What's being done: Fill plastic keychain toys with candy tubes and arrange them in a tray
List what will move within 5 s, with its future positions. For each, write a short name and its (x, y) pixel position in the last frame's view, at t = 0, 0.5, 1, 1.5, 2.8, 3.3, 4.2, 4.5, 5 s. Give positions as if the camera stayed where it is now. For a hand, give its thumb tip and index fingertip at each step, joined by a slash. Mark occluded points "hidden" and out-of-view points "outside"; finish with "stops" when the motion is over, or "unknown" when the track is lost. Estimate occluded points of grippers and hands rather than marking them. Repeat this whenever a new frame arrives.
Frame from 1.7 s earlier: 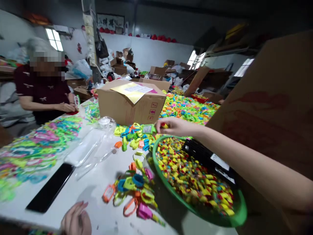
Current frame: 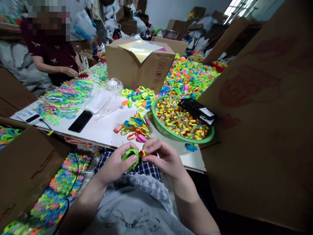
green plastic keychain toy: (131, 159) (131, 159) (133, 161) (133, 161) (112, 127) stops
yellow candy tube with red end: (143, 153) (144, 155) (147, 157) (144, 157) (111, 120) stops
green plastic keychain toy: hidden hidden hidden hidden hidden hidden (134, 132) (139, 146) (141, 146)
yellow candy tube with blue and red beads: hidden hidden hidden hidden hidden hidden hidden (160, 144) (158, 153)
left hand: (139, 155)/(137, 155) (140, 157)/(139, 157) (142, 159)/(138, 161) (142, 158)/(142, 161) unknown
right hand: (143, 160)/(146, 155) (144, 161)/(147, 161) (148, 162)/(149, 167) (148, 162)/(146, 168) (178, 93)/(172, 93) unknown

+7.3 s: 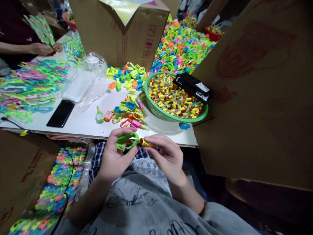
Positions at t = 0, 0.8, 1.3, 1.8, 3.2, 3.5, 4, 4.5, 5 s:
green plastic keychain toy: (127, 141) (127, 141) (125, 143) (127, 149) (141, 164) (141, 163) (145, 154) (144, 154) (140, 150)
yellow candy tube with blue and red beads: (146, 142) (141, 140) (138, 143) (141, 146) (168, 157) (169, 157) (173, 157) (169, 154) (166, 151)
left hand: (140, 147)/(129, 133) (136, 145)/(136, 136) (138, 146)/(132, 142) (140, 151)/(133, 153) (154, 160)/(154, 155) (154, 161)/(153, 156) (157, 158)/(157, 150) (157, 157)/(154, 150) (150, 149)/(147, 143)
right hand: (144, 148)/(143, 139) (144, 143)/(140, 138) (143, 147)/(135, 146) (147, 151)/(139, 150) (164, 164)/(163, 155) (164, 163)/(162, 154) (165, 160)/(161, 154) (161, 156)/(159, 151) (156, 157)/(156, 143)

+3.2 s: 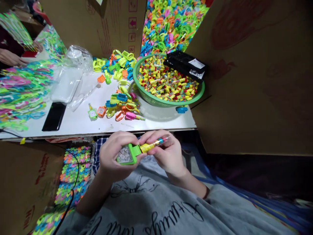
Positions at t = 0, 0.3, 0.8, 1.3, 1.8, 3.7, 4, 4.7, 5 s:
green plastic keychain toy: (128, 155) (127, 154) (133, 145) (131, 144) (128, 141) (101, 98) stops
yellow candy tube with blue and red beads: (153, 144) (154, 144) (159, 143) (156, 141) (153, 138) (109, 99) stops
green plastic keychain toy: hidden hidden hidden hidden hidden (138, 34) (111, 97) (125, 138) (125, 138)
left hand: (142, 149)/(139, 144) (142, 150)/(138, 145) (146, 147)/(144, 139) (145, 145)/(141, 139) (138, 139)/(134, 133) unknown
right hand: (147, 152)/(148, 143) (147, 151)/(147, 142) (149, 148)/(147, 142) (146, 145)/(146, 139) (142, 146)/(142, 132) (147, 38)/(142, 46) (123, 107)/(122, 114) (141, 141)/(135, 131) (143, 135)/(134, 130)

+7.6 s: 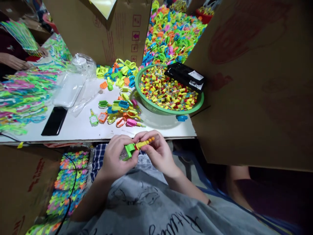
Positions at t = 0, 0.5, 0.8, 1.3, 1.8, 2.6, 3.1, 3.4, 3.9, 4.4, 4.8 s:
green plastic keychain toy: (128, 151) (111, 132) (93, 108) (104, 105) stops
yellow candy tube with orange beads: (145, 142) (121, 124) (97, 101) hidden hidden hidden hidden hidden hidden hidden hidden
blue plastic keychain toy: hidden hidden hidden hidden (128, 79) (117, 135) (127, 145) (130, 147) (126, 147) stops
yellow candy tube with green beads: hidden hidden hidden hidden hidden (138, 132) (146, 142) (145, 146) (138, 148) stops
left hand: (135, 148)/(135, 145) (117, 128)/(113, 125) (97, 104)/(93, 101) (100, 111)/(104, 109) (101, 122)/(106, 120) (120, 133)/(119, 128) (137, 146)/(133, 141) (141, 149)/(137, 143) (137, 149)/(134, 143) stops
right hand: (142, 146)/(143, 141) (152, 114)/(152, 99) (157, 102)/(152, 98) (143, 68)/(141, 71) (129, 79)/(128, 80) (137, 137)/(134, 120) (147, 145)/(142, 140) (148, 147)/(142, 143) (144, 148)/(135, 147) (142, 147)/(133, 148) (142, 145)/(133, 146)

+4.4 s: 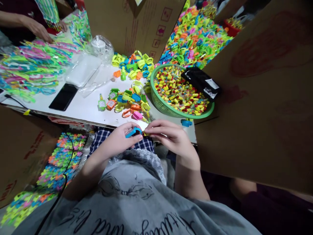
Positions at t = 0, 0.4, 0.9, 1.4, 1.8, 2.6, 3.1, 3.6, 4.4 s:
blue plastic keychain toy: (134, 133) (134, 132) (133, 133) (133, 138) (129, 132) (120, 129) (123, 127) (131, 133) (134, 139)
yellow candy tube with green beads: (145, 133) (147, 133) (145, 132) (154, 138) (186, 102) hidden hidden hidden hidden
yellow candy tube with red end: hidden hidden hidden hidden hidden hidden (153, 114) (145, 132) (147, 136)
left hand: (144, 137)/(142, 132) (146, 136)/(143, 131) (143, 135)/(139, 127) (146, 141)/(141, 131) (138, 133)/(134, 125) (124, 119)/(128, 122) (131, 127)/(129, 125) (139, 135)/(137, 131) (143, 138)/(142, 137)
right hand: (152, 135)/(143, 133) (152, 133)/(143, 132) (153, 136)/(142, 134) (149, 141)/(150, 129) (183, 101)/(186, 98) (177, 96)/(175, 97) (153, 116)/(151, 113) (147, 134)/(141, 131) (152, 138)/(142, 132)

